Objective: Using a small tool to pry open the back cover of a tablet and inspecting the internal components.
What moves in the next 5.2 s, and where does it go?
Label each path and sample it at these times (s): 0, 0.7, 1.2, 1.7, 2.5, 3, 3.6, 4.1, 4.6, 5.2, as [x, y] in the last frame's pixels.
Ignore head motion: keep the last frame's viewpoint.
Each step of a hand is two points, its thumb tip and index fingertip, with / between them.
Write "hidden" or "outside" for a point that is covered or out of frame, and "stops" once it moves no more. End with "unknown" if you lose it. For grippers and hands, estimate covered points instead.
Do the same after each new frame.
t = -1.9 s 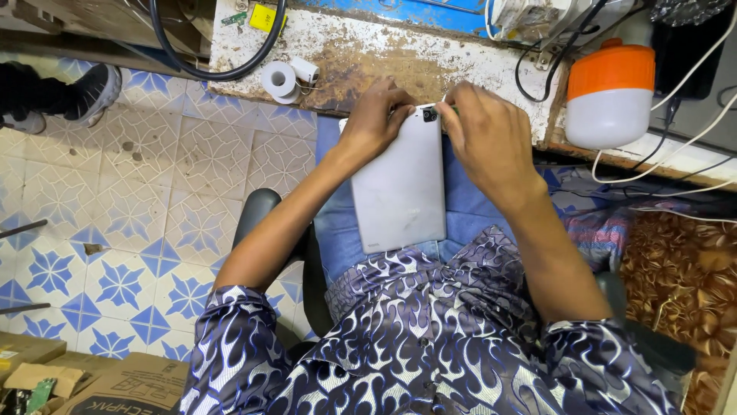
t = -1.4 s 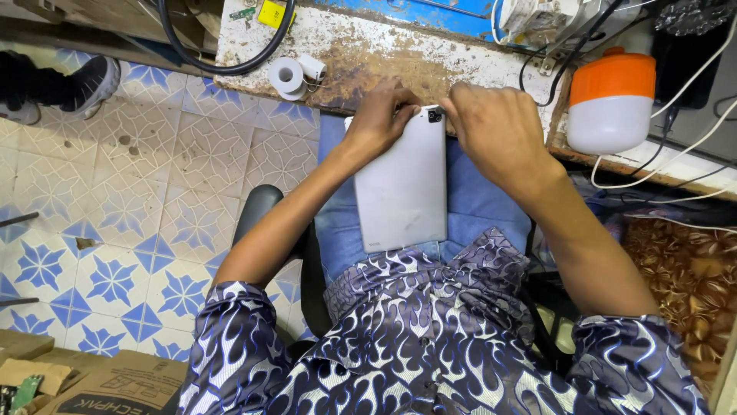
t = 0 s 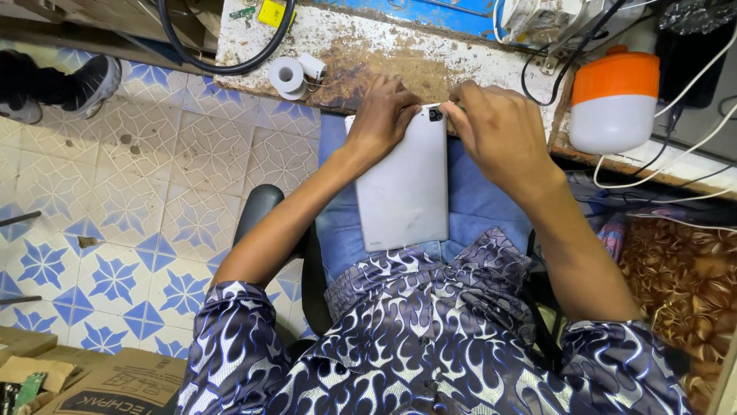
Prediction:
white tablet body with cracked screen: [402, 179] [403, 177] [405, 177] [405, 177] [410, 180] [440, 200] [451, 214] [442, 213] [426, 213] [435, 203]
silver tablet back cover: [402, 181] [403, 180] [405, 180] [405, 180] [410, 182] [439, 204] [450, 218] [441, 218] [426, 217] [433, 211]
green-handled screwdriver: [451, 109] [453, 107] [475, 97] [492, 103] [504, 106] [531, 149] [546, 121] [512, 101] [521, 99] [521, 99]
left hand: [421, 107]/[420, 105] [424, 107]/[422, 104] [397, 83]/[392, 80] [402, 80]/[404, 74] [418, 117]/[417, 110] [440, 161]/[438, 156] [434, 164]/[454, 167] [435, 165]/[460, 160] [428, 159]/[453, 153] [417, 144]/[442, 138]
right hand: [442, 108]/[462, 104] [469, 109]/[465, 100] [486, 101]/[481, 94] [508, 109]/[503, 98] [533, 116]/[518, 98] [556, 165]/[550, 152] [556, 141]/[556, 122] [519, 115]/[521, 101] [519, 129]/[513, 120] [500, 157]/[466, 159]

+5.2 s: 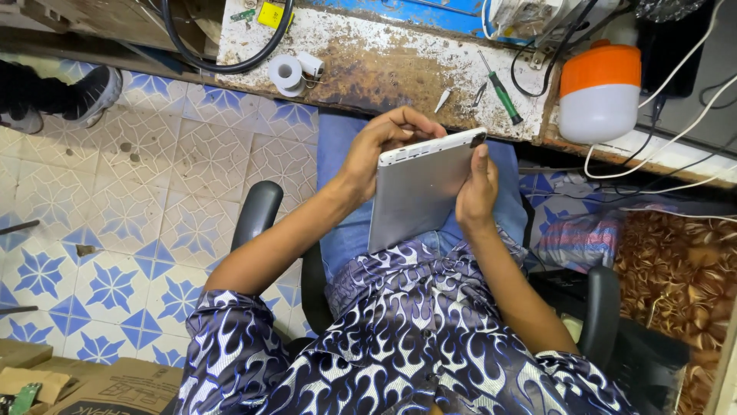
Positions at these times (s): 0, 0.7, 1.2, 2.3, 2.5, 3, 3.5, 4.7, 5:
white tablet body with cracked screen: [424, 187] [441, 189] [440, 202] [451, 193] [451, 194] [448, 194] [459, 190] [421, 237] [427, 232]
silver tablet back cover: [423, 195] [437, 199] [437, 213] [449, 203] [449, 204] [447, 204] [457, 200] [434, 245] hidden
small metal pry blade: [479, 95] [479, 95] [479, 95] [479, 95] [479, 95] [479, 95] [479, 95] [482, 121] [492, 133]
left hand: [406, 135]/[430, 129] [422, 168]/[446, 169] [426, 191]/[451, 189] [431, 172]/[453, 179] [433, 173]/[454, 183] [430, 165]/[451, 178] [422, 146]/[438, 159] [434, 253]/[437, 237] [443, 252]/[445, 236]
right hand: [487, 146]/[455, 151] [505, 182]/[476, 176] [500, 210]/[469, 204] [515, 186]/[504, 188] [513, 178]/[500, 191] [503, 177]/[500, 189] [506, 186]/[521, 188] [482, 132]/[484, 128] [506, 126]/[508, 128]

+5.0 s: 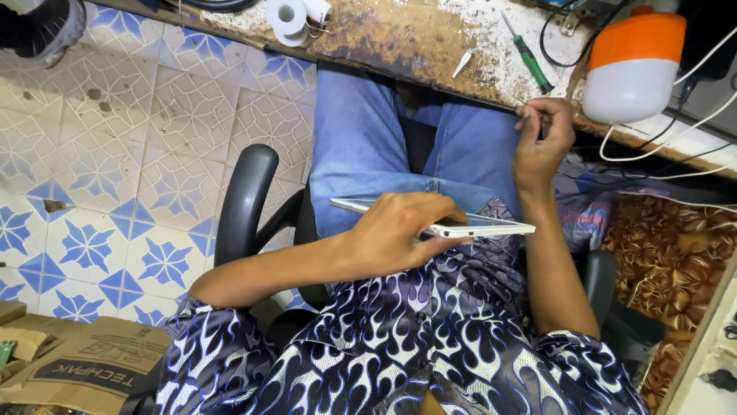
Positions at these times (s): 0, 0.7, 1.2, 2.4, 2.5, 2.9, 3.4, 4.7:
small metal pry blade: [515, 110] [512, 221] [502, 226] [503, 213] hidden hidden hidden hidden
left hand: [460, 238]/[463, 221] [449, 252]/[478, 234] [449, 253]/[477, 232] [440, 250]/[470, 223] [441, 252]/[470, 225] [439, 248]/[468, 227] [451, 236]/[469, 215] [453, 229]/[465, 215]
right hand: [530, 103]/[531, 105] [517, 246]/[525, 236] [529, 262]/[522, 263] [506, 250]/[498, 240] [499, 251]/[494, 239] [499, 245]/[497, 242] [489, 233]/[490, 235] [504, 221]/[490, 220]

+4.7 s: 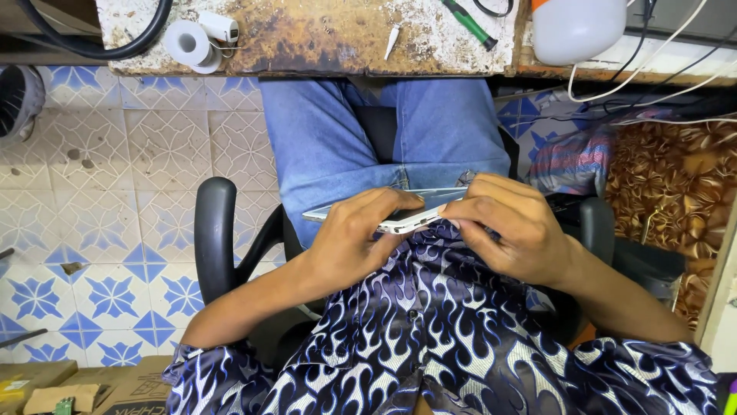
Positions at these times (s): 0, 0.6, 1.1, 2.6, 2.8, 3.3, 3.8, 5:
white tablet body with cracked screen: [405, 210] [395, 211] [387, 188] [370, 122] [366, 118] [348, 140] [337, 132] [307, 122]
silver tablet back cover: [411, 226] [401, 218] [390, 195] [364, 171] [363, 172] [373, 203] [365, 233] [504, 253]
left hand: [410, 227]/[418, 209] [416, 225]/[414, 200] [366, 193]/[400, 181] [283, 111]/[353, 108] [331, 132]/[341, 114] [318, 111]/[326, 104] [296, 93]/[308, 90] [232, 81]/[241, 74]
right hand: [454, 211]/[439, 213] [440, 204]/[435, 202] [421, 180]/[413, 183] [446, 109]/[443, 109] [450, 111]/[447, 111] [463, 178]/[461, 172] [465, 215]/[464, 212] [617, 182]/[614, 183]

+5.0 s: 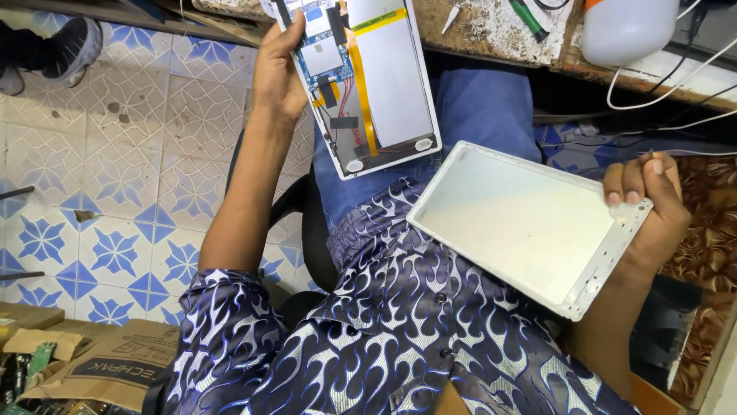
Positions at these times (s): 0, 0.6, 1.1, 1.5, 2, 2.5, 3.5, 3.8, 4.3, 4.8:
white tablet body with cracked screen: [359, 75] [338, 47] [324, 34] [326, 42] [325, 39] [320, 29] [259, 20] [257, 7] stops
silver tablet back cover: [527, 228] [447, 139] [426, 131] [416, 129] [407, 114] stops
left hand: [303, 19]/[311, 17] [261, 3]/[274, 1] outside [243, 4]/outside [240, 7]/[236, 8] [221, 2]/outside outside outside stops
right hand: [650, 164]/[646, 166] [517, 77]/[517, 86] [483, 73]/[487, 72] [462, 93]/[464, 97] [377, 176]/[385, 172] [397, 178]/[391, 179] [427, 103]/[440, 109] outside unknown

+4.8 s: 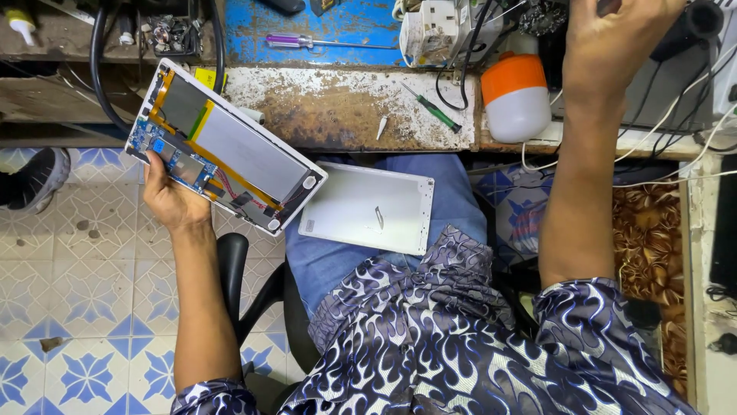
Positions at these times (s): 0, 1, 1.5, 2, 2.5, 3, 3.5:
white tablet body with cracked screen: [223, 148] [206, 146] [207, 147] [212, 153] [216, 157] [214, 154] [205, 155]
small metal pry blade: [379, 217] [379, 217] [379, 217] [379, 217] [379, 217] [379, 217] [402, 217]
tiny rectangular metal piece: hidden hidden hidden hidden [354, 211] [354, 211] [362, 192]
thin small button strip: hidden hidden hidden hidden hidden [380, 237] [395, 229]
left hand: [152, 152]/[154, 133] [134, 161]/[133, 145] [136, 161]/[138, 148] [139, 162]/[142, 147] [141, 162]/[146, 145] [135, 163]/[139, 146] [127, 163]/[133, 146]
right hand: outside [340, 134]/[345, 133] [336, 110]/[341, 110] [357, 214]/[355, 212] [362, 198]/[356, 193] [396, 178]/[380, 176] [418, 162]/[402, 156]

